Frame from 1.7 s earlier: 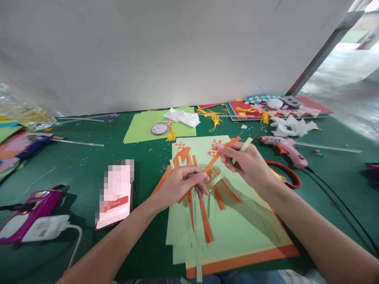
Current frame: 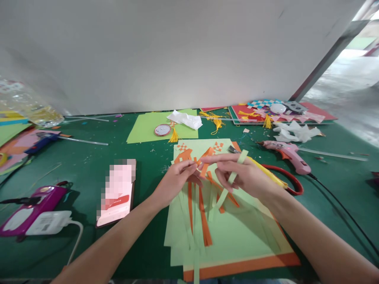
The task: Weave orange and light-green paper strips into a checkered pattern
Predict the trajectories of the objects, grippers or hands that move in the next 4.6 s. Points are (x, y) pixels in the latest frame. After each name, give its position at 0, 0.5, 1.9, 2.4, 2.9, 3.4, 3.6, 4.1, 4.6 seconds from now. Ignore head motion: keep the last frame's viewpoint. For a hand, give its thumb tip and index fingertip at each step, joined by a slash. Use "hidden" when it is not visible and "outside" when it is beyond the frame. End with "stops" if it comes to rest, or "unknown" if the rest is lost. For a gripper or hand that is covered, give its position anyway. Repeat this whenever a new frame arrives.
orange paper strip: (207, 154) (207, 164) (208, 158) (214, 158) (214, 155) (212, 154) stops
light-green paper strip: (230, 181) (221, 187) (228, 188) (229, 187) (229, 187) (227, 187) stops
left hand: (200, 164)/(203, 170) (204, 166)/(203, 171) (208, 174)/(217, 181) (204, 171)/(218, 184) (208, 176)/(217, 186) (210, 177)/(218, 187) (210, 176)/(217, 185) (208, 178)/(216, 185) (207, 183)/(218, 185)
right hand: (217, 163)/(201, 161) (205, 170)/(203, 162) (204, 168)/(205, 173) (208, 166)/(217, 172) (209, 163)/(218, 168) (207, 164)/(213, 170) (205, 166)/(213, 173) (203, 168)/(211, 175) (203, 171)/(211, 174)

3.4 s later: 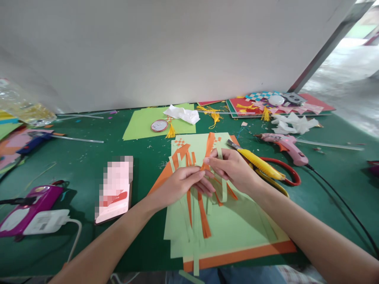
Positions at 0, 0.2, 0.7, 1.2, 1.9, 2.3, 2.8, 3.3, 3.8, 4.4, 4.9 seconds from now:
right hand: (203, 158)/(211, 164) (202, 160)/(210, 167) (200, 163)/(208, 169) (199, 165)/(208, 168) (199, 166)/(209, 173) (199, 167)/(211, 173) (199, 170)/(212, 175) (199, 170)/(213, 175) (199, 168)/(212, 173) (205, 162)/(221, 166) (206, 160)/(220, 166)

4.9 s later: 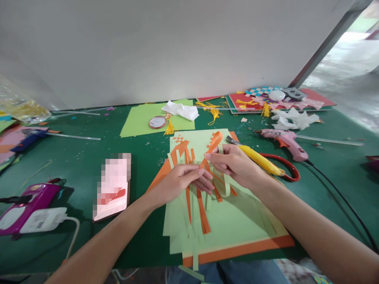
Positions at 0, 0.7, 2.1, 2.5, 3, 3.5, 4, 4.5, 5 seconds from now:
orange paper strip: (213, 147) (211, 152) (202, 163) (198, 168) (197, 168) (195, 171) (195, 171) (202, 158) (204, 157)
left hand: (206, 170)/(212, 181) (202, 162)/(209, 177) (200, 161)/(207, 176) (200, 161)/(208, 178) (200, 160)/(204, 179) (201, 159)/(206, 179) (202, 160)/(207, 177) (201, 160)/(203, 177) (200, 161)/(202, 179)
right hand: (205, 156)/(219, 162) (201, 162)/(214, 173) (204, 156)/(222, 167) (200, 165)/(209, 173) (201, 161)/(207, 168) (200, 162)/(208, 171) (201, 160)/(207, 169) (203, 156)/(209, 163) (211, 145)/(215, 154)

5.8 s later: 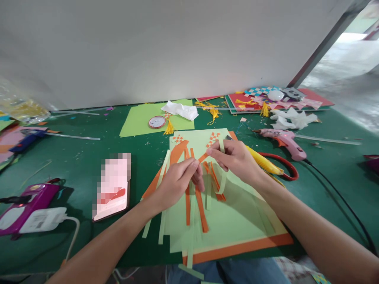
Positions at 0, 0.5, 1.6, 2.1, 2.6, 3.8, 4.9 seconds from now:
orange paper strip: (203, 157) (204, 156) (213, 147) stops
right hand: (206, 149)/(216, 160) (210, 149)/(216, 157) (201, 156)/(221, 167) (202, 155)/(221, 166) (200, 161)/(219, 170) (197, 160)/(218, 170) (205, 152)/(218, 161)

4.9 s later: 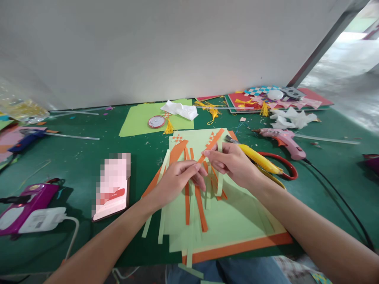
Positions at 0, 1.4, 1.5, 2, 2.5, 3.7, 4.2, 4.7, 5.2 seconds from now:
orange paper strip: (210, 147) (209, 151) (209, 151) (209, 152) (209, 151) (211, 151) (212, 151) (208, 155) (221, 182)
light-green paper strip: (220, 175) (227, 168) (226, 168) (226, 168) (226, 166) (224, 165) (224, 166) (242, 151) (247, 147)
left hand: (201, 164)/(205, 178) (201, 165)/(206, 179) (201, 166)/(205, 179) (201, 166)/(206, 179) (201, 166)/(205, 180) (201, 167)/(205, 182) (201, 168)/(205, 182) (199, 170)/(203, 184) (210, 186)/(200, 202)
right hand: (204, 151)/(217, 160) (217, 136)/(233, 151) (217, 135)/(231, 150) (217, 136)/(234, 151) (218, 135)/(231, 148) (224, 132)/(219, 138) (225, 131)/(217, 138) (262, 108)/(254, 112) (279, 105)/(268, 106)

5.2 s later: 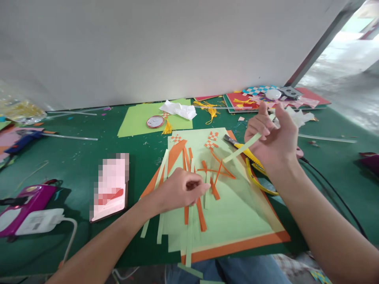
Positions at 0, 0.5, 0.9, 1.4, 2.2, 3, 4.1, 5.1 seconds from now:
light-green paper strip: (245, 147) (226, 154) (215, 149) (210, 143) (217, 155) (189, 158) (189, 152) (193, 174)
left hand: (209, 185)/(198, 201) (207, 172)/(210, 167) (209, 179)/(203, 188) (206, 174)/(198, 186) (211, 183)/(197, 194) (193, 160)/(194, 172) (183, 152)/(182, 141) (198, 160)/(207, 175)
right hand: (276, 104)/(265, 106) (247, 116)/(233, 123) (227, 133)/(213, 131) (202, 154)/(199, 163) (231, 123)/(227, 127) (198, 165)/(202, 168) (201, 165)/(207, 168) (200, 163)/(208, 165)

